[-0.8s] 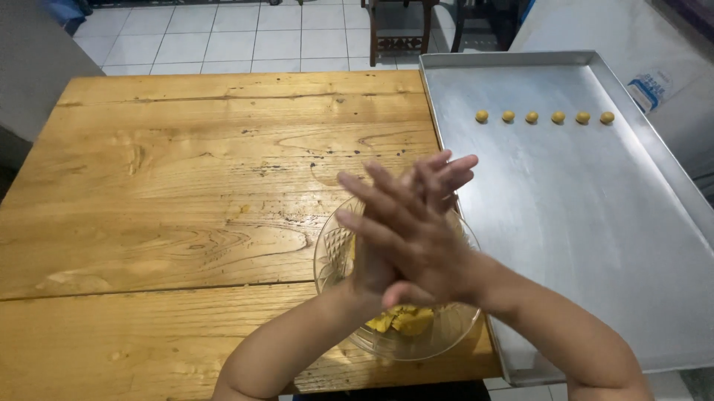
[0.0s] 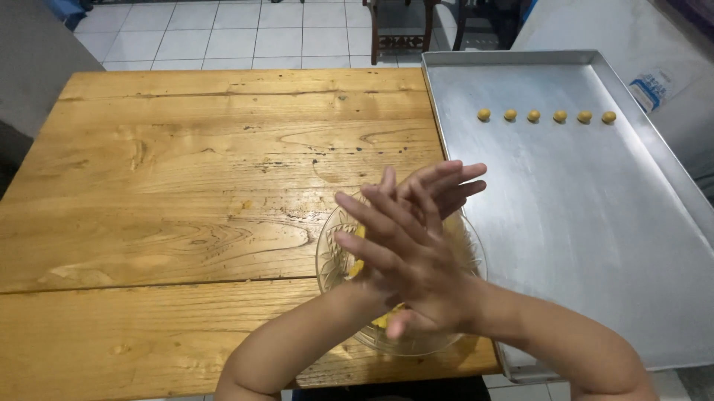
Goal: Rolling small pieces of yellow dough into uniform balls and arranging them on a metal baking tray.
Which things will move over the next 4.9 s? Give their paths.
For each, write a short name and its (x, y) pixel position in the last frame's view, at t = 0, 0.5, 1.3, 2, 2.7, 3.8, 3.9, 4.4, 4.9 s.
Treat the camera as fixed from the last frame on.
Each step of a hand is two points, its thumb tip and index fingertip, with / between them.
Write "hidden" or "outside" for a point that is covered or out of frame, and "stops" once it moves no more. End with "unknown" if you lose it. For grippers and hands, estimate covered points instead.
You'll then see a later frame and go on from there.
small yellow dough ball: hidden hidden hidden hidden hidden hidden (460, 219) (455, 229) (448, 228)
left hand: (368, 197)/(447, 166) (406, 196)/(469, 170) (430, 207)/(482, 183) (453, 239)/(497, 199) (423, 247)/(476, 201) (461, 229)/(485, 180) (454, 228)/(478, 182) (451, 238)/(473, 189) (451, 234)/(472, 191)
right hand: (392, 327)/(338, 230) (424, 310)/(360, 217) (421, 295)/(374, 195) (417, 316)/(375, 209) (409, 300)/(369, 205) (435, 224)/(444, 211) (435, 223)/(453, 202) (439, 229)/(450, 216) (433, 234)/(443, 211)

